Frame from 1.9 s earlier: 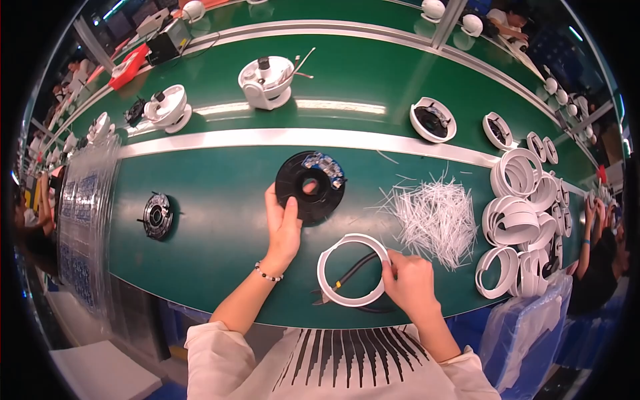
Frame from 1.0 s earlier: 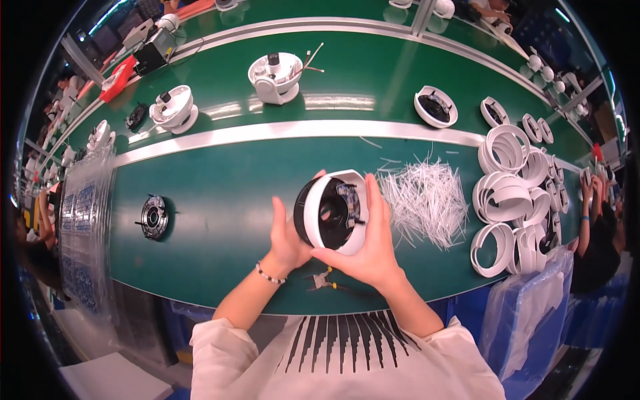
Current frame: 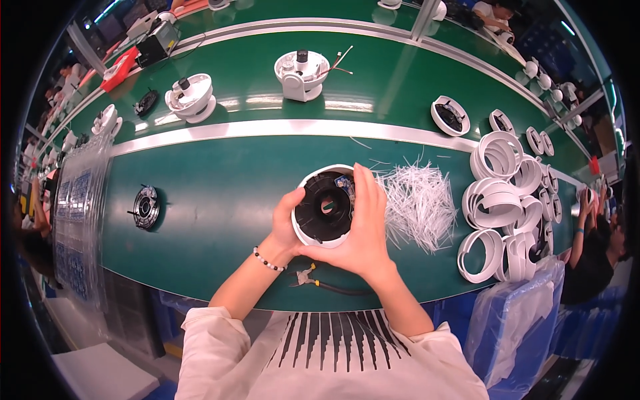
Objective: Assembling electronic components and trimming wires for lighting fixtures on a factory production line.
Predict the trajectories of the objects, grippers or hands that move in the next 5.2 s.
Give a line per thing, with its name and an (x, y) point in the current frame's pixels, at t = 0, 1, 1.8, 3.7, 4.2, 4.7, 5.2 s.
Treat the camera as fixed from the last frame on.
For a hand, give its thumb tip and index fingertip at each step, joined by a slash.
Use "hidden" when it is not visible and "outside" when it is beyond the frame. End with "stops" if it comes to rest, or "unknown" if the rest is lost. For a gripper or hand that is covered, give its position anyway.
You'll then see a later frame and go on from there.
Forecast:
black disc with circuit board: (326, 206) (404, 116) (455, 70) stops
white plastic ring: (327, 206) (405, 117) (455, 70) stops
black disc with circuit board: (146, 102) (146, 102) (146, 102) (146, 102) (146, 102) (146, 102) (233, 87)
black and yellow cutting pliers: (314, 276) (314, 276) (422, 117) (334, 99) (325, 99) (426, 133) (312, 266)
left hand: (299, 184)/(340, 178) (371, 96)/(383, 103) (367, 40)/(367, 35) (291, 92)/(291, 88) (307, 78)/(302, 76) (351, 134)/(357, 125) (225, 76)/(232, 59)
right hand: (307, 249)/(361, 167) (353, 297)/(329, 246) (428, 158)/(440, 129) (353, 124)/(364, 96) (335, 126)/(351, 107) (415, 176)/(429, 145) (331, 299)/(332, 263)

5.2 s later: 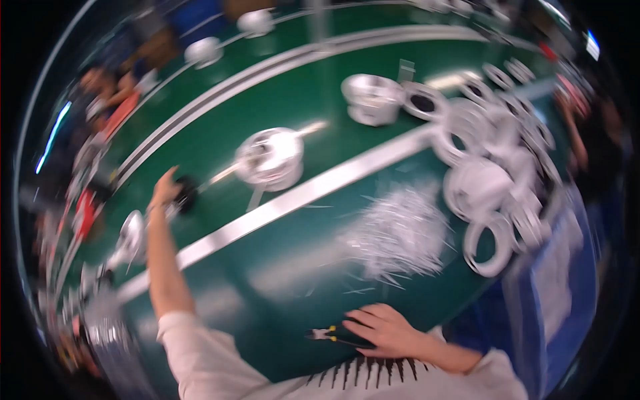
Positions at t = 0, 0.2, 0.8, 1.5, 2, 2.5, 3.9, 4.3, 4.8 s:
black disc with circuit board: (183, 194) (174, 197) (216, 267) (230, 308) (228, 317) (260, 351) (250, 222) (315, 167) (315, 167)
white plastic ring: (488, 244) (488, 244) (479, 246) (331, 331) (314, 324) (277, 339) (255, 215) (315, 164) (315, 164)
white dome housing with wires: (130, 238) (130, 238) (130, 238) (130, 238) (130, 238) (130, 238) (130, 238) (130, 238) (205, 176)
left hand: (171, 188)/(167, 169) (159, 192)/(155, 176) (196, 268)/(192, 257) (261, 298)/(236, 279) (270, 306)/(237, 287) (251, 311)/(287, 294) (234, 191)/(248, 182) (240, 184)/(224, 185) (210, 202)/(184, 198)
right hand: (362, 350)/(347, 325) (353, 358)/(338, 326) (489, 218)/(484, 213) (355, 316)/(357, 291) (324, 351)/(329, 286) (300, 363)/(292, 288) (338, 353)/(323, 311) (363, 359)/(338, 319) (366, 352)/(349, 329)

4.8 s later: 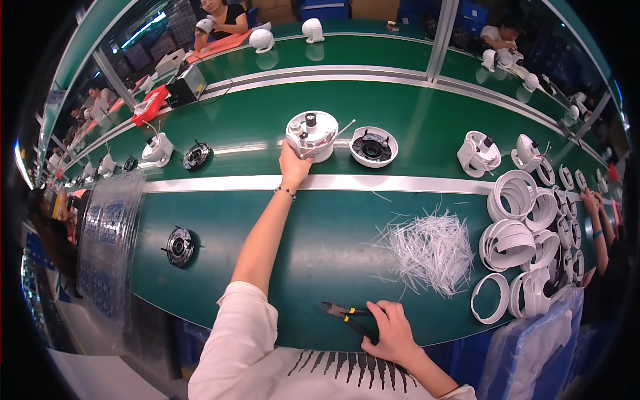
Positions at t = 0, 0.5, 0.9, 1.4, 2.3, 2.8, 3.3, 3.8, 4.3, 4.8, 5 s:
black disc with circuit board: (180, 247) (180, 247) (180, 247) (180, 247) (180, 247) (165, 258) (208, 231) (329, 256) (335, 263) (376, 275) (371, 283)
white plastic ring: (490, 298) (490, 298) (490, 298) (490, 298) (490, 298) (490, 298) (487, 296) (452, 318) (394, 309) (386, 280) (382, 285)
black and yellow cutting pliers: (348, 314) (382, 265) (370, 259) (368, 269) (353, 308) (342, 312) stops
white dome housing with wires: (312, 136) (341, 183) (350, 210) (361, 224) (363, 124) stops
left hand: (310, 155)/(291, 139) (322, 192)/(312, 171) (316, 216)/(321, 194) (322, 224)/(337, 209) (349, 163)/(325, 135) (158, 255)/(146, 242) (186, 218)/(188, 210) (303, 253)/(314, 236) (311, 247)/(327, 240) (343, 262)/(370, 256) (338, 246)/(382, 257)
right hand: (368, 337)/(372, 304) (421, 297)/(383, 275) (403, 285)/(376, 271) (372, 306)/(363, 283) (364, 332)/(370, 306) (416, 299)/(422, 288) (498, 284)/(504, 278) (477, 302)/(481, 296) (379, 341)/(409, 284) (359, 309)/(419, 256) (357, 316)/(413, 256)

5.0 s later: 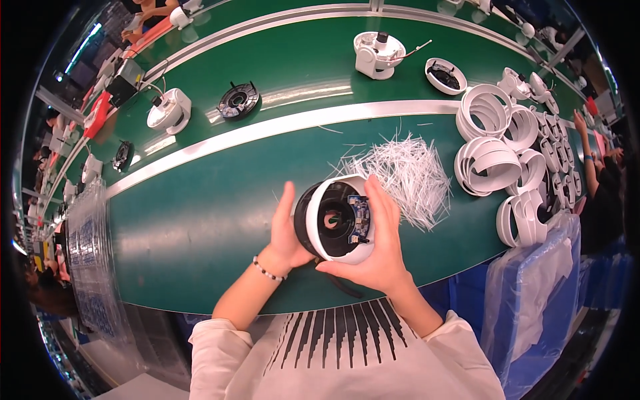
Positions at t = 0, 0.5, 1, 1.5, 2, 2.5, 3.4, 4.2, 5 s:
black disc with circuit board: (330, 218) (338, 213) (339, 212) (382, 179) (414, 62) (398, 44) stops
white plastic ring: (341, 219) (355, 207) (341, 212) (389, 180) (413, 64) (398, 45) stops
black disc with circuit board: (238, 100) (238, 100) (238, 100) (238, 100) (238, 100) (312, 79) (288, 125) (288, 178) (291, 183)
white plastic ring: (493, 166) (493, 166) (493, 166) (493, 166) (489, 165) (444, 217) (337, 214) (306, 187) (302, 191)
left hand: (290, 183)/(344, 188) (307, 176)/(352, 181) (288, 176)/(349, 179) (337, 180)/(366, 149) (368, 61)/(379, 67) (301, 77)/(291, 64) (288, 141)/(278, 125) (275, 147)/(321, 150) (274, 175)/(324, 164)
right hand: (323, 260)/(376, 181) (338, 252)/(376, 171) (328, 259)/(363, 177) (328, 233)/(403, 165) (511, 172)/(511, 156) (473, 195)/(477, 184) (319, 258)/(367, 183) (300, 237)/(326, 143) (286, 229)/(334, 147)

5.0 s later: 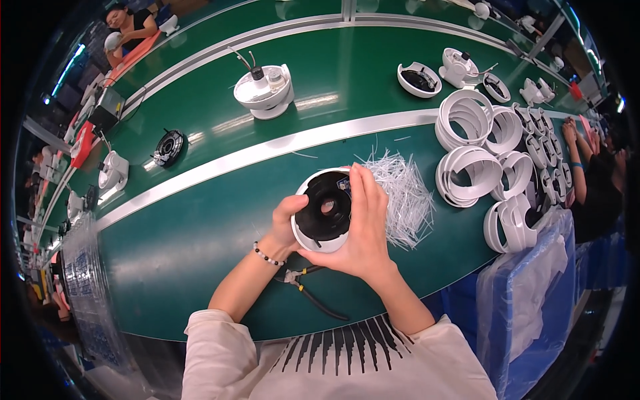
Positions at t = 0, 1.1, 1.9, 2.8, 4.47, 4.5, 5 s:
black disc with circuit board: (327, 207) (474, 74) stops
white plastic ring: (326, 210) (473, 74) stops
black disc with circuit board: (169, 147) (169, 147) (169, 147) (169, 147) (252, 123) (251, 122) (224, 156)
white plastic ring: (472, 174) (472, 174) (472, 174) (472, 174) (368, 275) (350, 280) (306, 287)
black and yellow cutting pliers: (301, 279) (301, 279) (338, 200) (336, 176) (270, 310) stops
white dome housing with wires: (264, 91) (296, 78) (231, 146) (272, 162) (316, 62) stops
left hand: (299, 196)/(342, 181) (319, 66)/(331, 74) (234, 174)/(231, 142) (261, 191)/(259, 149) (245, 118)/(245, 110) (243, 122)/(242, 113) (233, 171)/(224, 150)
right hand: (310, 246)/(358, 168) (331, 311)/(320, 266) (376, 251)/(328, 217) (371, 209)/(338, 199) (434, 233)/(437, 217) (401, 246)/(400, 230) (301, 316)/(312, 249)

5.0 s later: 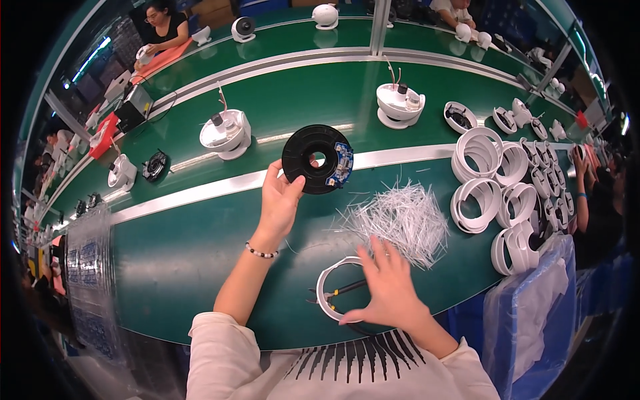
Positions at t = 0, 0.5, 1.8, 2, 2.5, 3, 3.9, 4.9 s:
black disc with circuit board: (317, 159) (313, 160) (333, 234) (332, 232) (342, 134) (393, 114) stops
white plastic ring: (347, 289) (337, 284) (330, 236) (332, 232) (343, 134) (393, 114) stops
black and yellow cutting pliers: (333, 299) (333, 299) (333, 299) (333, 299) (333, 299) (333, 299) (379, 217) (398, 283)
white dome housing with wires: (226, 134) (226, 134) (226, 134) (226, 134) (226, 134) (299, 109) (337, 191) (322, 146)
left hand: (303, 177)/(294, 158) (301, 182)/(289, 162) (284, 193)/(349, 200) (300, 209)/(344, 201) (317, 121)/(336, 121) (296, 109)/(315, 125) (301, 211)/(307, 171) (298, 165)/(288, 130)
right hand: (346, 312)/(365, 250) (331, 316)/(351, 250) (327, 281)/(357, 192) (317, 273)/(366, 193) (344, 279)/(386, 231) (338, 342)/(329, 296) (431, 247)/(362, 230) (408, 318)/(380, 285)

